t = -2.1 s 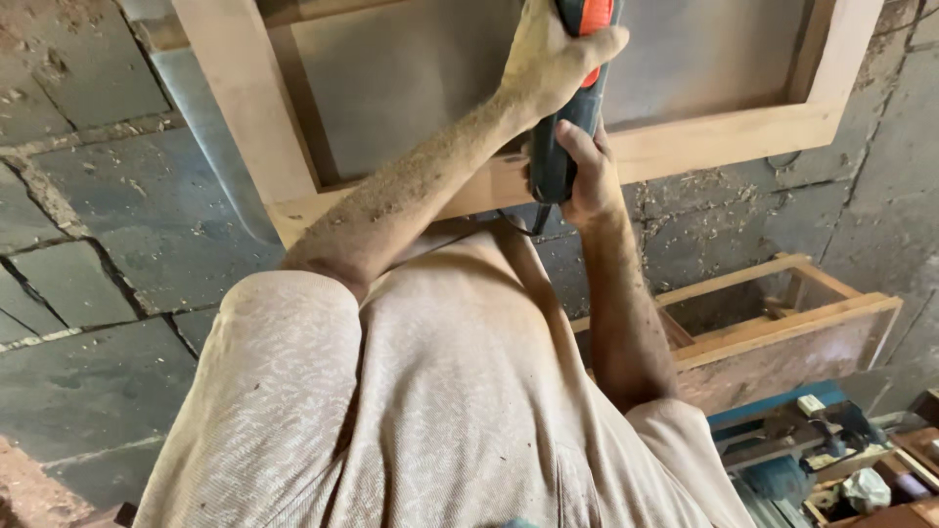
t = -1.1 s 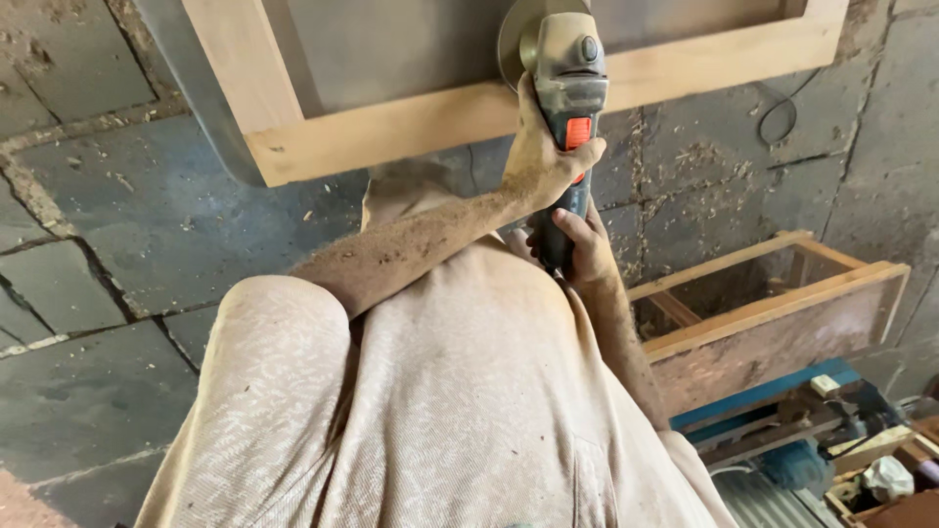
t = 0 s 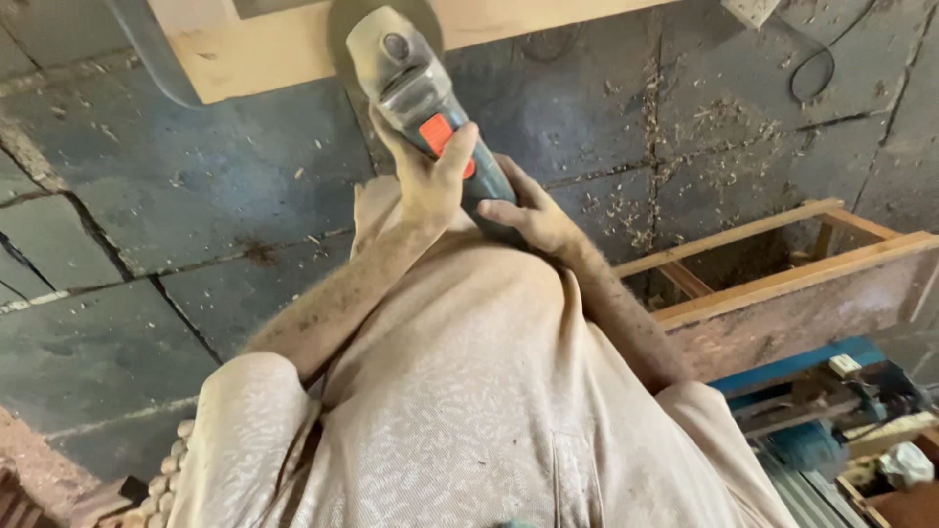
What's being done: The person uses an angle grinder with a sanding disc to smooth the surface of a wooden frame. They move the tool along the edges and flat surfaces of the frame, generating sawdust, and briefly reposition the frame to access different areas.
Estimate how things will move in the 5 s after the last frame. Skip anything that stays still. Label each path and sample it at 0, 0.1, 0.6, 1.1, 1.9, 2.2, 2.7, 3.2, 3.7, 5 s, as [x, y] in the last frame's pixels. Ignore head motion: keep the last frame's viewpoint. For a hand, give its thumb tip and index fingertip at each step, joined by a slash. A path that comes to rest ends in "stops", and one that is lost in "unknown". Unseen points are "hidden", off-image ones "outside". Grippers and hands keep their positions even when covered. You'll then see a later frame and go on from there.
angle grinder with sanding disc: [428, 120] [459, 115] [670, 9] outside outside outside outside outside outside [733, 77]
light wooden frame with crossbar: [440, 15] [440, 15] [440, 15] [440, 15] outside outside outside outside outside outside
left hand: [468, 129]/[375, 85] [502, 125]/[404, 74] [719, 18]/outside outside [641, 13]/outside [540, 68]/[559, 26] [485, 59]/outside outside [474, 118]/[430, 120] [116, 21]/outside
right hand: [481, 208]/[480, 153] [510, 205]/[503, 151] [680, 116]/[667, 80] [849, 67]/[816, 46] [925, 83]/[884, 70] [905, 34]/[865, 20] [859, 4]/outside [828, 23]/[797, 1] [797, 69]/[772, 44] [679, 138]/[672, 108]

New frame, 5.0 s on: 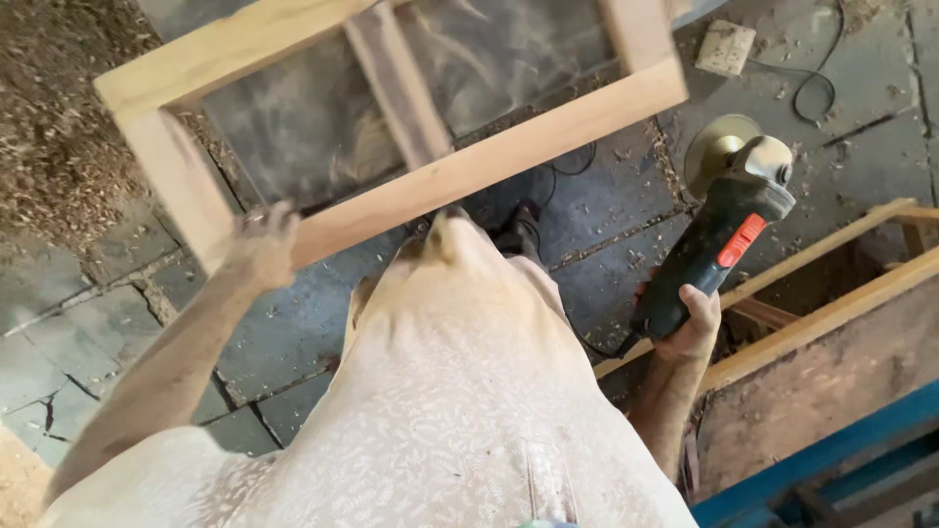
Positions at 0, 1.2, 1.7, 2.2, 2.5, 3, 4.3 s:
angle grinder with sanding disc: [719, 235] outside outside outside [418, 12] [475, 96] [435, 35]
light wooden frame with crossbar: [396, 85] outside stops
left hand: [291, 280]/[292, 212] outside outside outside [446, 17]/outside [494, 115]/[452, 82] [461, 44]/[424, 28]
right hand: [687, 289]/[679, 261] [402, 46]/[408, 25] [424, 63]/[427, 59] [424, 68]/[428, 71] [435, 85]/[438, 79] [497, 174]/[506, 158] [460, 115]/[464, 101]

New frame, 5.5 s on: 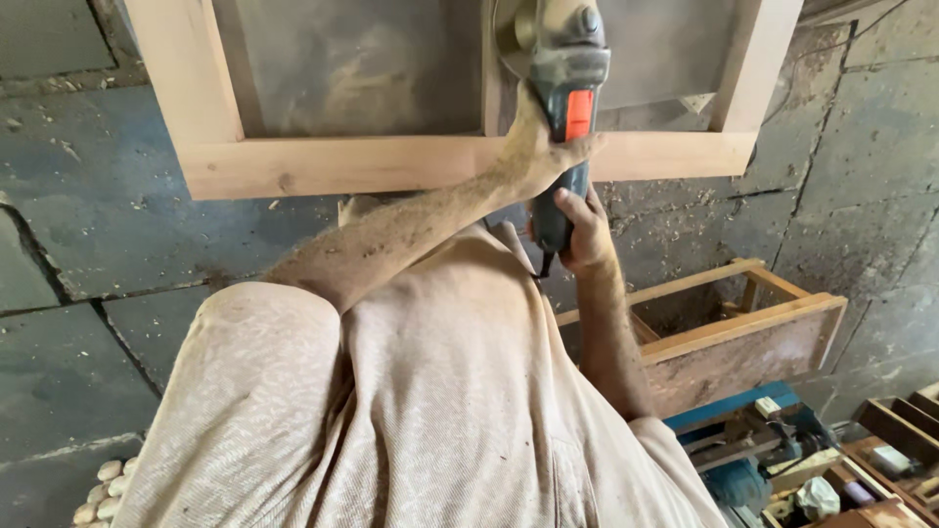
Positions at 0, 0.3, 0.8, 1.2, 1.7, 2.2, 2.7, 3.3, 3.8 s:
angle grinder with sanding disc: [566, 110] [553, 162] [545, 157] [569, 53] [548, 141] [553, 187] [567, 8] [541, 87] [540, 186]
left hand: [601, 141]/[551, 81] [590, 207]/[548, 138] [580, 197]/[539, 134] [608, 77]/[553, 25] [584, 178]/[539, 111] [578, 232]/[538, 169] [596, 33]/outside [571, 111]/[522, 47] [571, 229]/[532, 158]
right hand: [561, 192]/[549, 171] [548, 247]/[540, 224] [542, 240]/[534, 218] [562, 141]/[545, 129] [545, 227]/[538, 202] [540, 269]/[533, 240] [545, 96]/[535, 83] [529, 170]/[518, 154] [534, 265]/[522, 244]

